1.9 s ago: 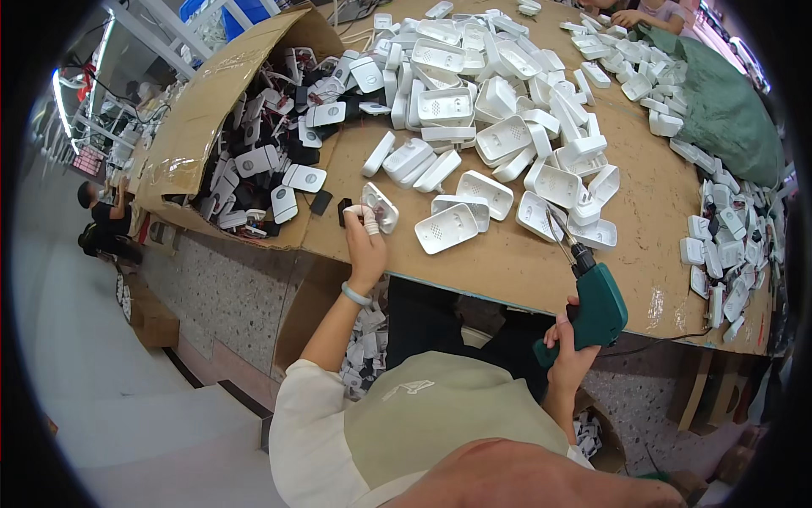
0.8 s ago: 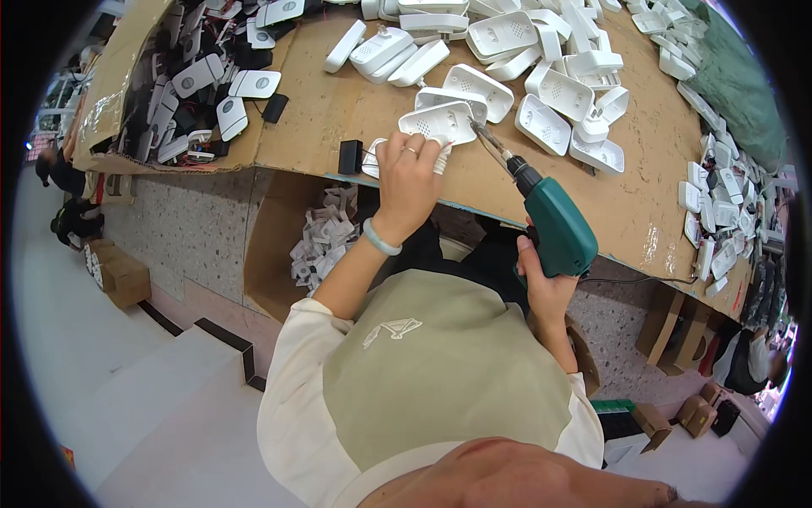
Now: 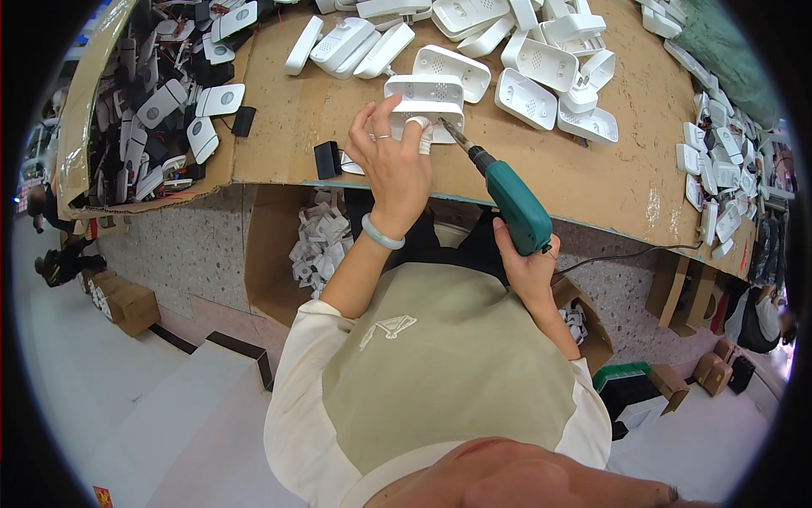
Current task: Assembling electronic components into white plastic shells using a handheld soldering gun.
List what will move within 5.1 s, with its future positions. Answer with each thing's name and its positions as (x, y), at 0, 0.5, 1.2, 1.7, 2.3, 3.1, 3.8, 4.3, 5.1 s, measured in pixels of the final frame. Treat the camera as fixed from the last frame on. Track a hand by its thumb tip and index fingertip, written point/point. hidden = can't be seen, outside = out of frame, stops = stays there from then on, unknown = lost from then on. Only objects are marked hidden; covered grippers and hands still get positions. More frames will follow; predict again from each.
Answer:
green soldering gun: (515, 204) (513, 204) (517, 205) (534, 223) (534, 225) (510, 197) (512, 198) (555, 221) (566, 221)
white cover with circuit board and black block: (355, 159) (355, 159) (355, 159) (355, 159) (355, 159) (355, 159) (355, 159) (355, 159) (342, 235)
white plastic plug shell: (426, 123) (427, 123) (427, 122) (425, 122) (423, 121) (423, 120) (423, 119) (424, 115) (354, 232)
right hand: (498, 223)/(505, 209) (500, 221)/(506, 210) (502, 223)/(509, 214) (510, 241)/(514, 233) (507, 241)/(513, 235) (494, 216)/(501, 204) (498, 216)/(507, 206) (523, 232)/(528, 227) (518, 237)/(533, 209)

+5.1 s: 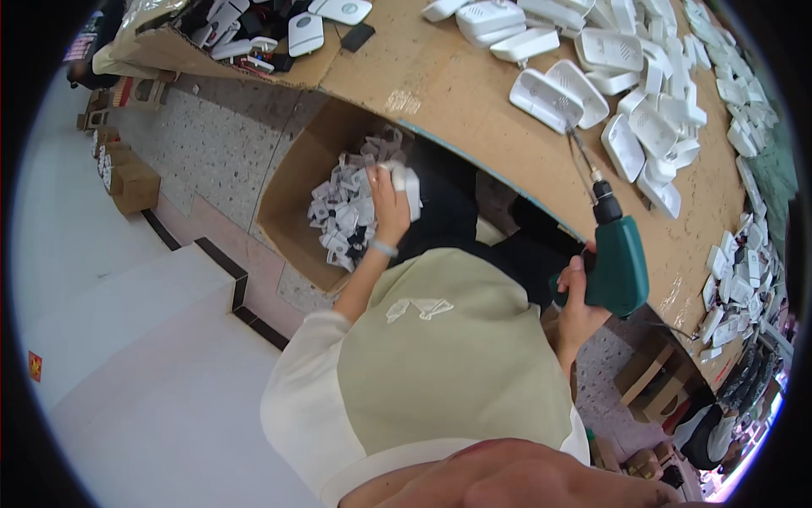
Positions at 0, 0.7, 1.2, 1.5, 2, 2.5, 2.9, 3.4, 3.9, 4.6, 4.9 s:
green soldering gun: (617, 263) (630, 256) (641, 300) (637, 289) (627, 286) (621, 285) (621, 289) (606, 288) (587, 249) (590, 241) (593, 242)
white cover with circuit board and black block: (397, 190) (345, 176) (496, 138) (496, 138) (510, 135) (551, 200) stops
white plastic plug shell: (406, 193) (315, 140) (544, 81) (555, 94) (555, 94) (574, 93) (545, 92) (576, 146) (558, 142) stops
left hand: (403, 176)/(395, 166) (291, 109)/(262, 97) (573, 91)/(538, 71) (507, 97)/(459, 66) (510, 94)/(517, 76) (542, 90)/(548, 89) (511, 108)/(521, 91) (554, 162)/(557, 154) (541, 148)/(543, 137) (548, 151)/(545, 138) (548, 152)/(546, 139)
right hand: (571, 258)/(593, 241) (585, 253)/(610, 234) (604, 286)/(629, 276) (602, 278)/(623, 265) (592, 278)/(613, 264) (586, 279)/(609, 264) (585, 283)/(610, 267) (575, 286)/(599, 272) (567, 259)/(579, 252) (571, 253)/(582, 248) (574, 255)/(586, 249)

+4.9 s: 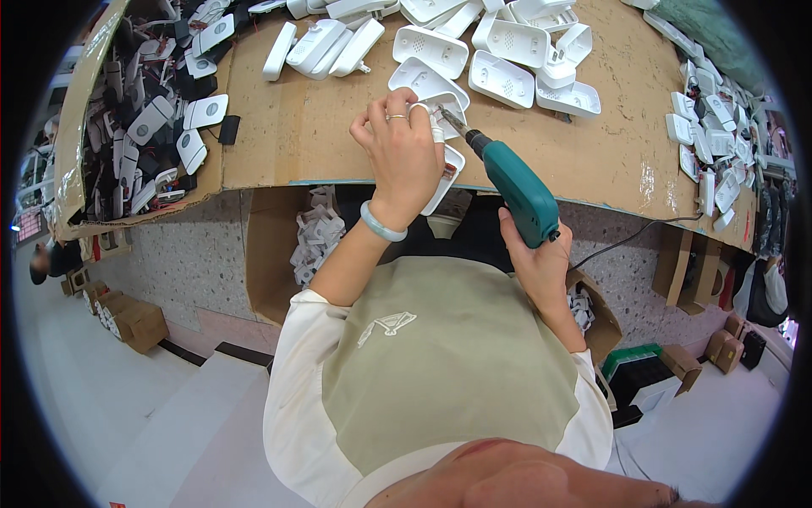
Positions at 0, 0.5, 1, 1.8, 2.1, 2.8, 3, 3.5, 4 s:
green soldering gun: (519, 190) (529, 197) (592, 217) (584, 203) (592, 207) (580, 189) (582, 187) (579, 192) (598, 200)
white cover with circuit board and black block: (441, 178) (441, 178) (441, 178) (441, 178) (441, 178) (351, 233) (307, 244) (326, 260) hidden
white plastic plug shell: (436, 117) (436, 117) (441, 114) (422, 117) (406, 119) (313, 192) (287, 218) (318, 251) hidden
left hand: (432, 130)/(422, 121) (431, 133)/(422, 121) (428, 135)/(421, 120) (412, 128)/(405, 118) (399, 130)/(389, 121) (307, 191)/(308, 170) (282, 217)/(284, 203) (323, 256)/(323, 254) (314, 237)/(301, 239)
right hand: (507, 214)/(516, 201) (510, 221)/(522, 208) (552, 228)/(563, 210) (554, 215)/(551, 216) (558, 215)/(562, 202) (548, 205)/(557, 191) (549, 202)/(558, 187) (543, 206)/(553, 190) (557, 211)/(570, 194)

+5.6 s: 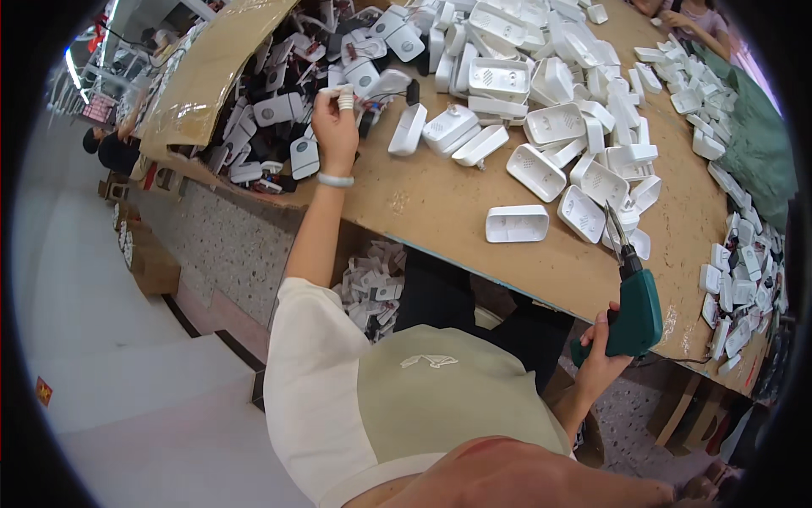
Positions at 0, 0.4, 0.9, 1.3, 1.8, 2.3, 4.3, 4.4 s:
green soldering gun: (634, 311) (621, 317) (590, 323) (551, 305) (543, 296) (546, 296) stops
white cover with circuit board and black block: (351, 104) (337, 155) (451, 223) (463, 227) hidden hidden hidden hidden
left hand: (352, 85)/(353, 86) (302, 103)/(307, 98) (478, 242)/(481, 227) (494, 237)/(486, 232) (493, 237)/(487, 227) (497, 239)/(486, 228) (479, 230)/(482, 221) (479, 228)/(482, 219)
right hand: (605, 312)/(615, 301) (587, 321)/(605, 307) (560, 334)/(574, 317) (537, 318)/(546, 309) (532, 308)/(543, 300) stops

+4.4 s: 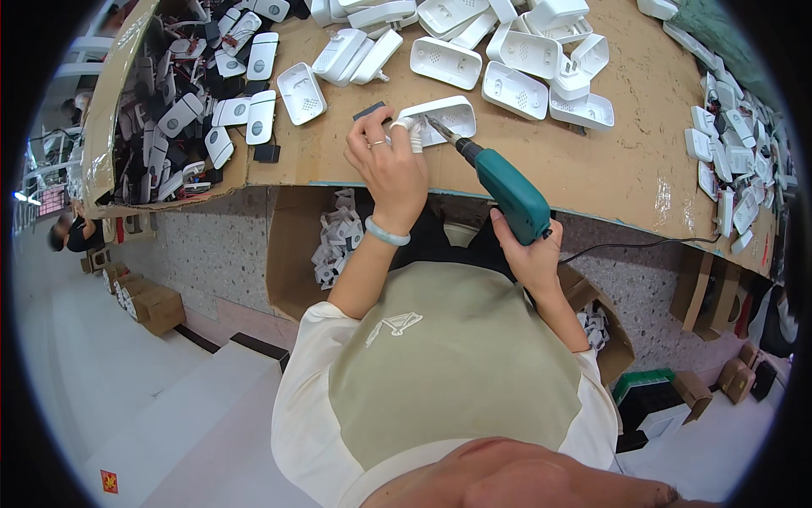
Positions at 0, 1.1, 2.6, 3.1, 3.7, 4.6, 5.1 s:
green soldering gun: (511, 193) (500, 188) (584, 220) (573, 211) (566, 193) (628, 218) (632, 223)
white plastic plug shell: (438, 121) (439, 122) (326, 217) (365, 246) hidden hidden hidden
white cover with circuit board and black block: hidden hidden (324, 232) (367, 256) hidden hidden hidden
left hand: (404, 142)/(402, 131) (412, 135)/(405, 130) (323, 231)/(324, 225) (374, 257)/(375, 259) (353, 248)/(339, 243) (276, 79)/(232, 78) (362, 1)/outside
right hand: (495, 214)/(503, 201) (492, 207)/(499, 197) (542, 236)/(555, 209) (532, 230)/(548, 200) (529, 209)/(541, 185) (586, 221)/(604, 201) (594, 225)/(610, 207)

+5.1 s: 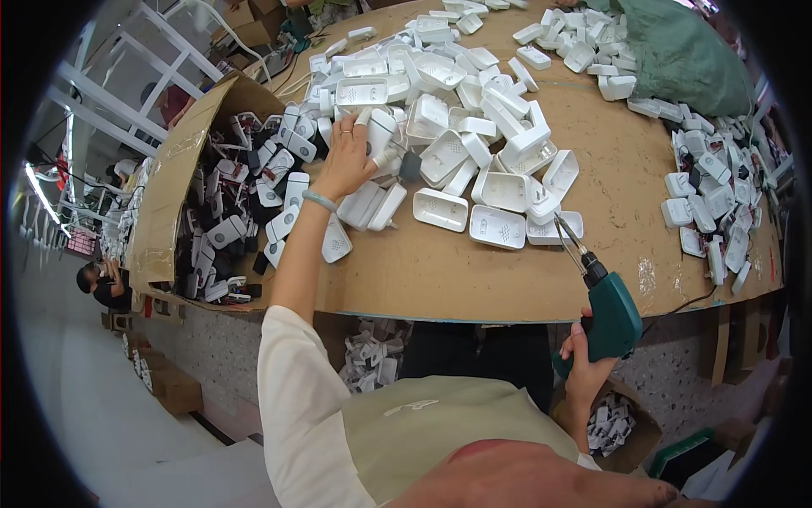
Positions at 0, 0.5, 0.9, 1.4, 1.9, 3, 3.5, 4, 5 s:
green soldering gun: (612, 315) (613, 310) (620, 313) (624, 317) (622, 314) (637, 302) (624, 297) (617, 313) (615, 314)
white shell and cover with dangling black block: (381, 133) (317, 122) (412, 135) (471, 181) (456, 180) (449, 70) (349, 88) (389, 220) (370, 235)
left hand: (374, 151)/(363, 113) (325, 135)/(329, 107) (412, 166)/(407, 129) (465, 189)/(448, 140) (430, 191)/(426, 153) (422, 79)/(448, 62) (369, 108)/(361, 86) (401, 244)/(391, 197) (363, 236)/(363, 224)
right hand: (577, 326)/(591, 307) (579, 322)/(591, 303) (586, 321)/(596, 305) (589, 326)/(602, 308) (585, 324)/(600, 305) (605, 307)/(614, 294) (595, 305)/(604, 289) (579, 321)/(590, 306) (576, 322)/(584, 304)

